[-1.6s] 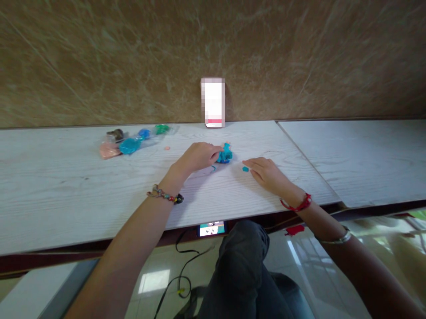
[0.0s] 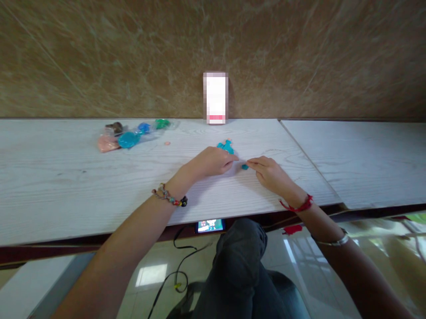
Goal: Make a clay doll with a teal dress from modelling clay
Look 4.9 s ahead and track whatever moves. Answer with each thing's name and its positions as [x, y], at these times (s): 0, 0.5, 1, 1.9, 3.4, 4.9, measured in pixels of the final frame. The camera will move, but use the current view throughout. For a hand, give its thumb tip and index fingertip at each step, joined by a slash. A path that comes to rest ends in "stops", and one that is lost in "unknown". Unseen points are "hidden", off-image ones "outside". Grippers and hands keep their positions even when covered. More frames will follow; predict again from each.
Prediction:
left hand: [230, 162]/[234, 163] [236, 171]/[242, 171] [236, 173]/[241, 174] [234, 170]/[243, 171] [232, 166]/[237, 166] [227, 160]/[229, 163]
right hand: [257, 169]/[243, 167] [257, 170]/[243, 169] [258, 169]/[242, 165] [259, 168]/[243, 167] [257, 168]/[241, 166] [245, 166]/[245, 167]

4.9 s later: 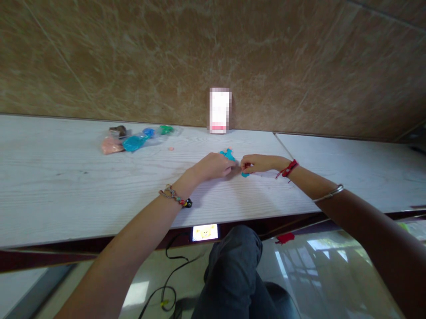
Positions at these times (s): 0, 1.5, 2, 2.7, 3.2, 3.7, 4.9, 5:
flattened teal clay petal: [245, 174] [233, 161] [232, 162] [232, 162] [232, 163] hidden hidden hidden
left hand: [229, 168]/[230, 170] [220, 160]/[226, 161] [222, 162]/[228, 161] [221, 162]/[228, 163] [220, 165]/[228, 166] [220, 165]/[230, 164] [221, 165]/[226, 166] [221, 165]/[227, 167]
right hand: [244, 173]/[244, 174] [234, 160]/[237, 160] [234, 160]/[237, 161] [234, 159]/[237, 161] [237, 165]/[233, 163] [232, 160]/[233, 155] [231, 166]/[231, 154] [230, 166]/[231, 154]

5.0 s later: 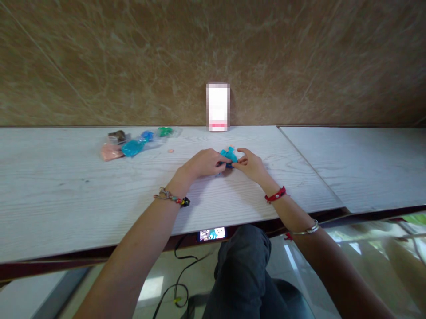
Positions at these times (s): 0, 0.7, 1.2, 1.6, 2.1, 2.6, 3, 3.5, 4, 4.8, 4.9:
small teal clay scrap: hidden [212, 167] [213, 152] [225, 148] [245, 143] hidden hidden hidden hidden hidden [253, 164]
left hand: [223, 165]/[229, 166] [210, 161]/[204, 162] [213, 154]/[211, 154] [222, 148]/[220, 141] [207, 141]/[207, 134] [209, 143]/[212, 140] [209, 143]/[214, 142] [207, 143]/[212, 142] [208, 145]/[213, 143] stops
right hand: [233, 165]/[233, 152] [240, 140]/[236, 138] [231, 146]/[227, 141] [225, 153]/[220, 146] [242, 147]/[241, 142] [249, 163]/[243, 164] [250, 162]/[246, 165] [254, 161]/[248, 159] [253, 164]/[246, 159] [256, 169]/[249, 165] [256, 169]/[249, 165]

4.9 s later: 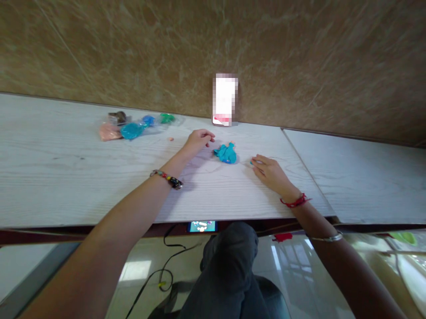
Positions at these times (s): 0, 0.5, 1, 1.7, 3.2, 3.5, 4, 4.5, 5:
left hand: [208, 139]/[215, 138] [209, 139]/[214, 138] [207, 139]/[213, 138] [218, 139]/[223, 139] [243, 166]/[244, 168] [245, 166]/[243, 170] [217, 134]/[218, 139] [211, 148]/[211, 148] [205, 152]/[210, 151]

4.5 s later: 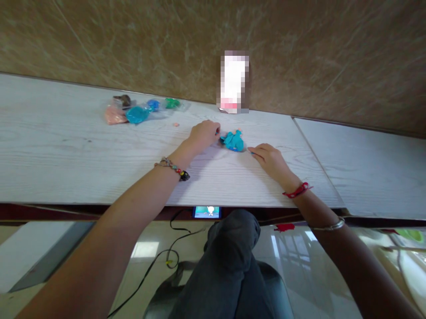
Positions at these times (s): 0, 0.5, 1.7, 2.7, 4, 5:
small teal clay scrap: hidden hidden [246, 152] [246, 148] [251, 145] [251, 145]
left hand: [217, 135]/[217, 135] [211, 139]/[216, 138] [243, 153]/[243, 157] [245, 147]/[244, 145] [250, 147]/[249, 147] [232, 124]/[233, 121]
right hand: [253, 154]/[246, 154] [255, 153]/[253, 155] [245, 154]/[248, 149] [244, 153]/[246, 148] [250, 146]/[248, 150] [256, 152]/[258, 156]

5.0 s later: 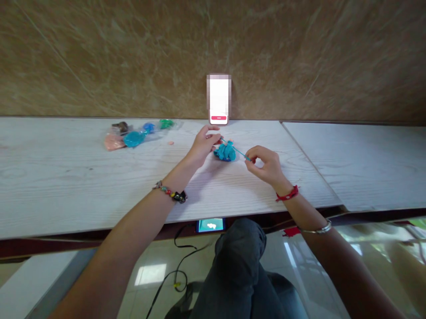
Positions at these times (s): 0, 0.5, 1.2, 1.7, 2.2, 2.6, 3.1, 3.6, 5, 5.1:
left hand: [222, 137]/[222, 134] [237, 153]/[233, 152] [240, 153]/[229, 152] [240, 161]/[231, 157] [221, 146]/[226, 142] [210, 140]/[210, 145] [227, 149]/[231, 150] [236, 161]/[243, 154] [198, 140]/[198, 143] [198, 140]/[199, 142]
right hand: [247, 160]/[250, 164] [243, 155]/[240, 152] [244, 152]/[246, 154] [242, 153]/[242, 155] [265, 137]/[261, 142] [275, 133]/[273, 138] [243, 155]/[240, 152] [236, 163]/[237, 158] [248, 172]/[242, 168] [250, 172]/[244, 167]

